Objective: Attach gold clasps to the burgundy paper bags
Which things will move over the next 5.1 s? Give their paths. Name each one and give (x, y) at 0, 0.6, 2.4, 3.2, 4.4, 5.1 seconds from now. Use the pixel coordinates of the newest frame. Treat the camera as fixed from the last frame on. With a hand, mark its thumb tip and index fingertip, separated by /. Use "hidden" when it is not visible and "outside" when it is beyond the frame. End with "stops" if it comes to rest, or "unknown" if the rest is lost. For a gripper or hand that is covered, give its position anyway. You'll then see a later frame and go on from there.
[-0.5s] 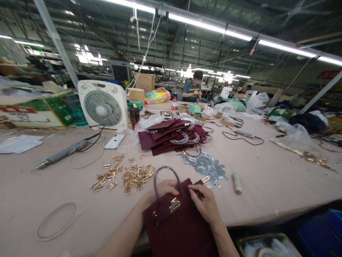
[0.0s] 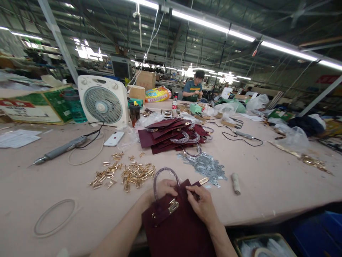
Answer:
burgundy bag panel with handle and beige backing: (177, 227) (180, 229) (202, 223) (183, 222) (180, 222) (179, 223)
left hand: (177, 198)/(182, 193) (177, 198)/(185, 189) (166, 219)/(171, 208) (155, 195)/(157, 197) (173, 196)/(172, 184) (175, 196)/(172, 182)
right hand: (189, 192)/(185, 190) (193, 189)/(196, 173) unknown

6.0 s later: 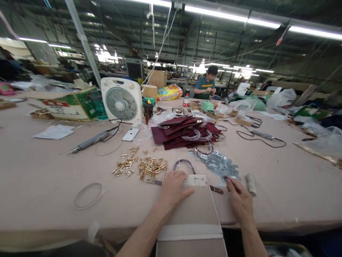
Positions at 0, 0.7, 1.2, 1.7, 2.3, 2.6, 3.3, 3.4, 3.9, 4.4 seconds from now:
square silver backing plate: (226, 178) (184, 182) stops
left hand: (193, 191)/(189, 177) (191, 188)/(189, 178) (187, 186)/(188, 176) (185, 175)/(185, 177) (185, 175)/(184, 177) (183, 175)/(183, 175) (183, 174)/(182, 175) (182, 174)/(182, 175) (180, 173)/(183, 175) (183, 173)/(183, 173)
right hand: (228, 181)/(225, 177) (187, 180)/(186, 183) (188, 180)/(187, 182) (188, 182)/(185, 183) (190, 187)/(184, 187) (189, 184)/(185, 184) (188, 182)/(182, 182) (188, 182)/(182, 182) (194, 180)/(193, 175) (239, 181)/(235, 177)

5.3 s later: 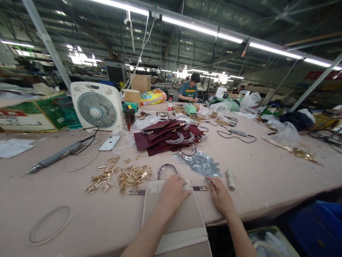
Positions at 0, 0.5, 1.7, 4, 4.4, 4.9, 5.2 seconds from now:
narrow silver backing plate: (208, 180) (194, 177) (186, 184) (188, 186) stops
right hand: (210, 182)/(206, 179) (197, 179)/(194, 176) (187, 183)/(185, 181) (220, 175)/(219, 174) (221, 176)/(218, 171) (218, 175)/(216, 173) (218, 176)/(217, 176)

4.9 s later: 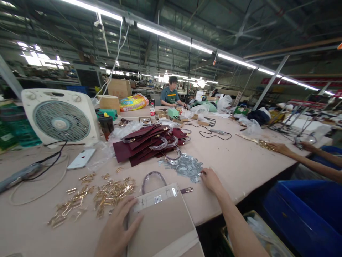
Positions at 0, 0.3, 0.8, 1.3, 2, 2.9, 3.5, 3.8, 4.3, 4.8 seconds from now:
narrow silver backing plate: hidden hidden (202, 174) (201, 176) (207, 173) (140, 203) (138, 212) (136, 212) (138, 209) (138, 209)
left hand: (138, 214)/(137, 200) (139, 214)/(137, 201) (139, 214)/(137, 202) (138, 214)/(137, 201) (139, 216)/(139, 208) (139, 215)/(139, 210) (140, 220)/(137, 203) (138, 220)/(138, 202) (139, 218)/(138, 200) (140, 215)/(138, 198)
right hand: (202, 175)/(200, 173) (202, 176)/(202, 176) (203, 177)/(201, 175) (203, 177)/(202, 176) (207, 177)/(207, 176) (139, 202)/(136, 200) (136, 212)/(133, 214) (137, 210)/(134, 212) (139, 212)/(135, 209) (199, 182)/(198, 177)

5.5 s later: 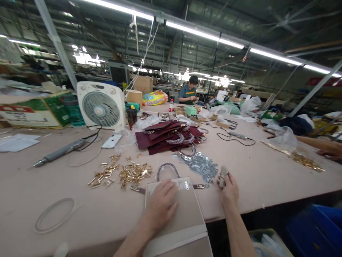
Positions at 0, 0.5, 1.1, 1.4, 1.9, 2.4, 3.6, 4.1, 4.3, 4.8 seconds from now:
gray cylindrical pressing tool: (223, 176) (198, 183) (194, 184) (194, 180) (197, 180) (189, 172) (188, 179) (191, 178) (185, 180) (179, 186)
left hand: (175, 202)/(180, 189) (190, 202)/(190, 187) (189, 200)/(188, 189) (189, 200)/(188, 190) (191, 199)/(186, 181) (191, 198)/(185, 180) (191, 198)/(185, 180) (169, 192)/(171, 184) stops
right hand: (226, 175)/(224, 171) (205, 171)/(203, 173) (201, 174)/(197, 181) (195, 171)/(193, 179) (206, 167)/(202, 171) (189, 156)/(188, 162) (189, 164)/(189, 175) (193, 165)/(190, 173) (191, 168)/(186, 177) (187, 176)/(181, 186)

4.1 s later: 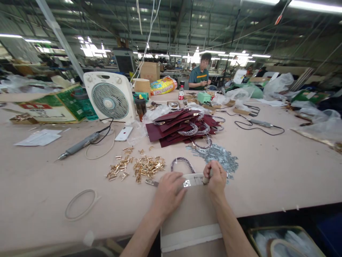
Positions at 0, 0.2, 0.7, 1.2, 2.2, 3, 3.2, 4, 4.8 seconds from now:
gray cylindrical pressing tool: (210, 175) (204, 178) (197, 185) (192, 182) (190, 170) (187, 178) (190, 176) (188, 187) (186, 177)
left hand: (185, 189)/(188, 181) (186, 187)/(190, 182) (185, 186)/(188, 183) (184, 186)/(186, 184) (184, 186)/(185, 184) (190, 193)/(189, 180) stops
right hand: (214, 161)/(209, 170) (212, 165)/(206, 175) (207, 175)/(200, 185) (197, 171)/(192, 181) (191, 155)/(189, 165) (188, 163)/(188, 176) (192, 164)/(190, 177) (193, 178)/(189, 189) (189, 162)/(187, 173)

